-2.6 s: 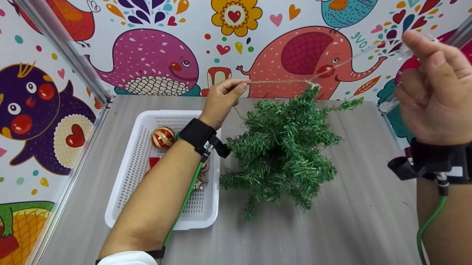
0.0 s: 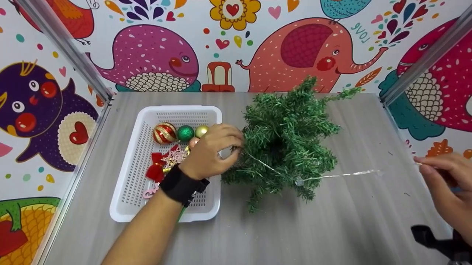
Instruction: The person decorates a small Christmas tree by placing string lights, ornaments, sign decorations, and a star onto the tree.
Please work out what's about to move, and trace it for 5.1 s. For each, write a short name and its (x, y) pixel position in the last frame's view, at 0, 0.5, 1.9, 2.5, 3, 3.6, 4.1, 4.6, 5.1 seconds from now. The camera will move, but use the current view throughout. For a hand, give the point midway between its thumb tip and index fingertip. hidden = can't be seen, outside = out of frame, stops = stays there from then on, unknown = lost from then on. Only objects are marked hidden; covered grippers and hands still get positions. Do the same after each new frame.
clear wire string lights: (299, 181) (302, 175) (273, 93) hidden hidden hidden hidden hidden hidden
left hand: (240, 152) (241, 152) (239, 104) (284, 107) (285, 111) (271, 121) (248, 107) (182, 125) (170, 128)

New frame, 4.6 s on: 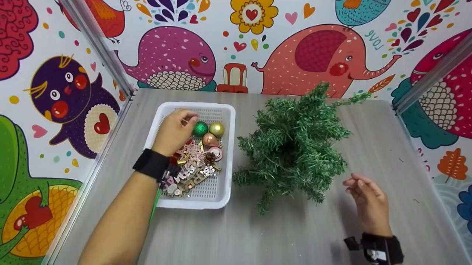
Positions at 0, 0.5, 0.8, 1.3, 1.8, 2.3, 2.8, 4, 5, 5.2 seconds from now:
red and gold striped ball ornament: (182, 126) (183, 126) (185, 127) (186, 128) (189, 126) (214, 159) (257, 197) (273, 230) (288, 207) (284, 207)
left hand: (199, 119) (187, 123) (187, 127) (188, 129) (193, 128) (222, 164) (260, 200) (282, 222) (281, 189) (282, 189)
right hand: (356, 181) (351, 196) (350, 197) (348, 197) (347, 198) (343, 203) (292, 216) (283, 221) (301, 192) (297, 191)

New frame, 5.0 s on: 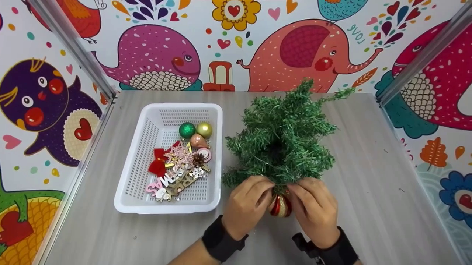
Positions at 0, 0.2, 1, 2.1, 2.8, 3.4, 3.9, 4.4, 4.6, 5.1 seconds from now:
rose-gold teardrop ornament: (198, 141) (198, 141) (198, 141) (198, 141) hidden hidden hidden hidden (204, 140) (221, 184)
left hand: (271, 188) (273, 189) (279, 191) (267, 189) (208, 122) (208, 148) (206, 150) (206, 139) (211, 136) (233, 175)
right hand: (291, 191) (287, 189) (286, 190) (293, 194) (317, 195) (313, 198) (311, 198) (313, 199) (313, 200) (290, 209)

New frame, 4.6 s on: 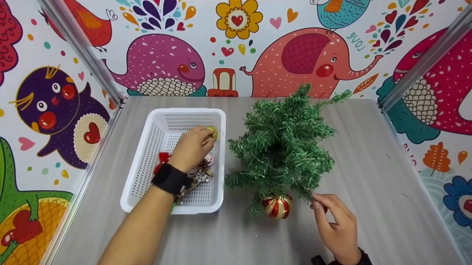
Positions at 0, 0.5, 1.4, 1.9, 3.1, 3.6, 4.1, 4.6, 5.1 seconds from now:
rose-gold teardrop ornament: (207, 143) (224, 184) (258, 215) (255, 206) (253, 200) (258, 186) (258, 195) stops
left hand: (214, 139) (234, 176) (258, 203) (254, 190) (252, 172) (257, 171) (256, 177) (255, 177) (241, 167)
right hand: (313, 202) (290, 208) (258, 205) (261, 191) (260, 173) (267, 169) (263, 175) (263, 177) (270, 196)

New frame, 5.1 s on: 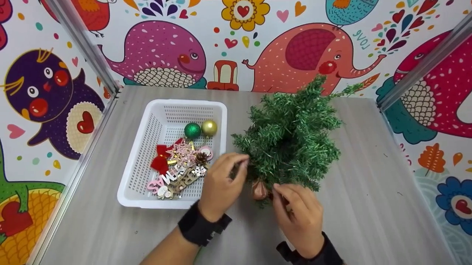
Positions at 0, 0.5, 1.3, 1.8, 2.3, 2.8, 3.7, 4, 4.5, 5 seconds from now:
green glitter ball ornament: (192, 131) (195, 131) (197, 131) (198, 134) (187, 116) (205, 126) (255, 183) (263, 194) (290, 220) (306, 215)
left hand: (246, 162) (202, 108) (202, 133) (202, 136) (194, 116) (216, 124) (269, 183) (277, 194) (298, 208) (311, 206)
right hand: (276, 192) (307, 196) (316, 197) (315, 199) (313, 199) (298, 198) (283, 193) (293, 197) (294, 204) (313, 204)

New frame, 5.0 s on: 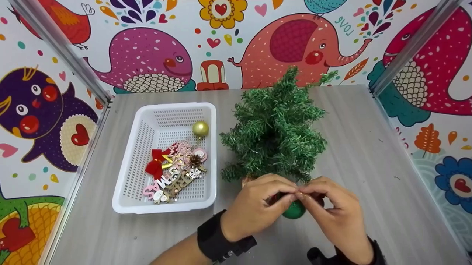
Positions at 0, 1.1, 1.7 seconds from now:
green glitter ball ornament: (294, 208) (301, 172) (297, 174)
left hand: (297, 198) (289, 152) (291, 156)
right hand: (298, 196) (301, 150) (299, 154)

